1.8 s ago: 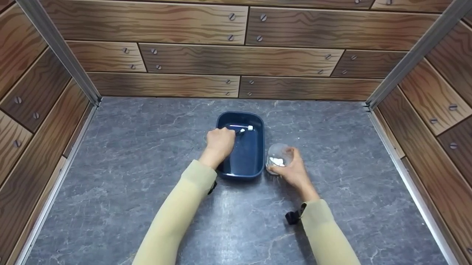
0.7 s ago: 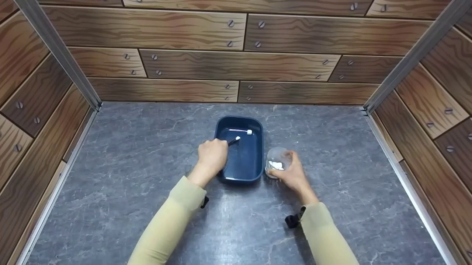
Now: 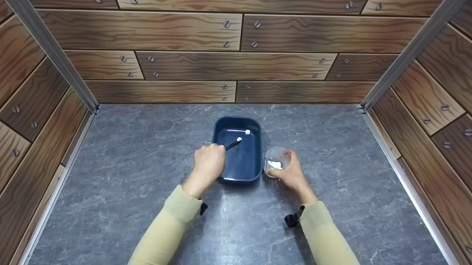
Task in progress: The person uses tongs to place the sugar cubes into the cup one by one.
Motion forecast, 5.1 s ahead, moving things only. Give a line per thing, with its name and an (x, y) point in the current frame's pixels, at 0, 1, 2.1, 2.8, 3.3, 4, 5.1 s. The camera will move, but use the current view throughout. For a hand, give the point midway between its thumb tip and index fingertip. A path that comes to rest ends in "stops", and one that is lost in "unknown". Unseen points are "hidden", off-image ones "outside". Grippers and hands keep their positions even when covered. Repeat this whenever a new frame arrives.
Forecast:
black tongs: (230, 146) (245, 150) (260, 157) (250, 154) (237, 142) (242, 131) (244, 133)
white sugar cube: (239, 139) (258, 141) (275, 159) stops
left hand: (227, 159) (241, 162) (253, 168) (244, 162) (236, 152) (241, 140) (244, 139)

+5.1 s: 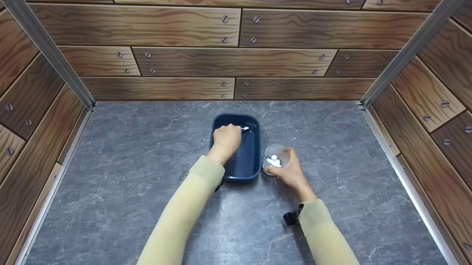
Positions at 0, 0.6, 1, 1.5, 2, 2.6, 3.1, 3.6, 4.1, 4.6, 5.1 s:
black tongs: (243, 130) (242, 130) (240, 129) (239, 132) (232, 131) (236, 128) (244, 132) (258, 147) (263, 156) (262, 153) (253, 151)
white sugar cube: (246, 128) (246, 128) (243, 128) (242, 131) (238, 128) (245, 121) (256, 124) (272, 139) (277, 151) hidden hidden
left hand: (243, 136) (243, 138) (243, 138) (241, 137) (232, 138) (232, 141) (241, 144) (252, 157) (259, 164) (258, 163) (249, 161)

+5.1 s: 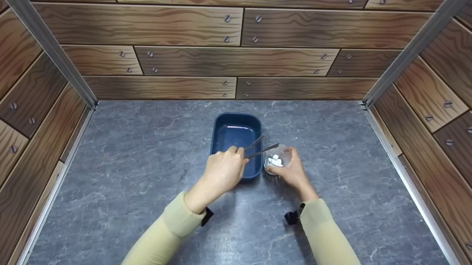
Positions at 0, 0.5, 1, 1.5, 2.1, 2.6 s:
black tongs: (254, 150) (235, 151) (201, 143) (184, 148) (183, 154) (184, 157)
left hand: (251, 160) (231, 159) (202, 154) (188, 159) (188, 166) (189, 170)

